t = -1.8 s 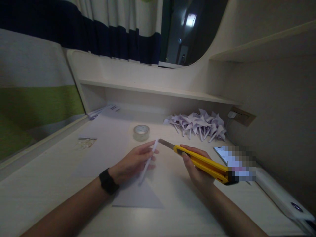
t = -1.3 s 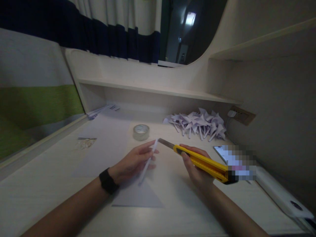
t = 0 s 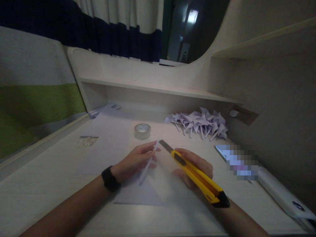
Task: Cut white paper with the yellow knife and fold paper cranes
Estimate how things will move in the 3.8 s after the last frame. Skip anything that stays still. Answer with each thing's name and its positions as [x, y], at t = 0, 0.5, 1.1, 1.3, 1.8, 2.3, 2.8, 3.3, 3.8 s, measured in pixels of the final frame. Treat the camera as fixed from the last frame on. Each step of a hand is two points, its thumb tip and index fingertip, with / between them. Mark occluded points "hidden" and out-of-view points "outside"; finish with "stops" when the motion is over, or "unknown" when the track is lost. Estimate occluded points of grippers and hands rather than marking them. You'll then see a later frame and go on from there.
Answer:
yellow utility knife: [195, 172] [184, 181] [197, 160] [194, 149] [189, 149] [183, 154] [216, 157] [193, 196] [187, 162]
rolled white paper stick: [149, 162] [145, 161] [149, 148] [148, 150] [145, 153] [142, 157] [150, 154] [135, 162] hidden
left hand: [156, 152]/[160, 144] [155, 148]/[158, 143] [154, 149]/[158, 140] [152, 150]/[157, 138] [153, 164]/[165, 158] [158, 186]/[174, 184] [154, 152]/[157, 143] [149, 148]/[153, 148] [155, 144]/[157, 144]
right hand: [172, 172]/[180, 156] [172, 171]/[171, 164] [183, 153]/[180, 148] [190, 142]/[184, 143] [186, 142]/[184, 146] [178, 148]/[177, 152] [198, 156]/[191, 148] [182, 180]/[170, 169] [187, 160]/[177, 152]

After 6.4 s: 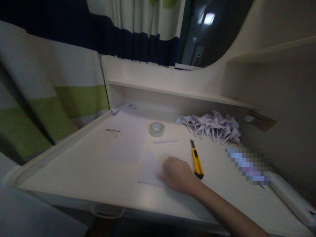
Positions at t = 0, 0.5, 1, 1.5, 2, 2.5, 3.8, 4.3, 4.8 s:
yellow utility knife: [197, 161] [197, 161] [197, 161] [197, 161] [197, 161] [197, 161] [197, 161] [197, 164] [214, 164]
folded white paper: [151, 171] [151, 175] [154, 155] [175, 128] [180, 143] [177, 143] [178, 143] [168, 123] [170, 129]
right hand: [160, 174]/[167, 170] [164, 178]/[166, 175] [167, 156]/[167, 155] [179, 142]/[180, 137] [177, 143]/[179, 137] [184, 149]/[183, 146] [188, 147]/[186, 146] [194, 154]/[189, 152] [200, 153]/[193, 150]

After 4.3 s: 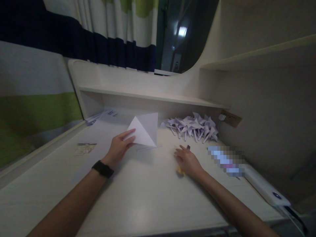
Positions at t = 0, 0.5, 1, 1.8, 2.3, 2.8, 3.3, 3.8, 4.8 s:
yellow utility knife: [182, 167] [196, 165] [196, 162] stops
folded white paper: [146, 130] [150, 137] [153, 153] [160, 138] [170, 146] [163, 157] [162, 156] [164, 156] [165, 156]
left hand: [138, 138]/[136, 130] [143, 142]/[143, 136] [145, 148]/[147, 147] [150, 146]/[151, 151] [162, 162]/[163, 157] [156, 150]/[153, 144] [154, 148]/[152, 144] [154, 149]/[153, 147] [155, 150]/[155, 147]
right hand: [179, 157]/[174, 156] [184, 156]/[178, 153] [168, 155]/[162, 149] [174, 145]/[175, 142] [171, 148]/[170, 141] [164, 158]/[161, 151] [166, 152]/[161, 151] stops

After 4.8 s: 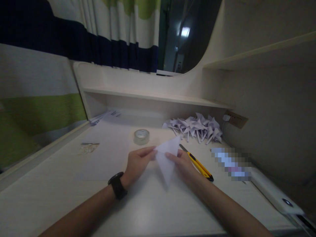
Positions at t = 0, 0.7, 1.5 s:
right hand: [167, 154]/[165, 153] [175, 147]/[173, 146] [168, 141]/[169, 142]

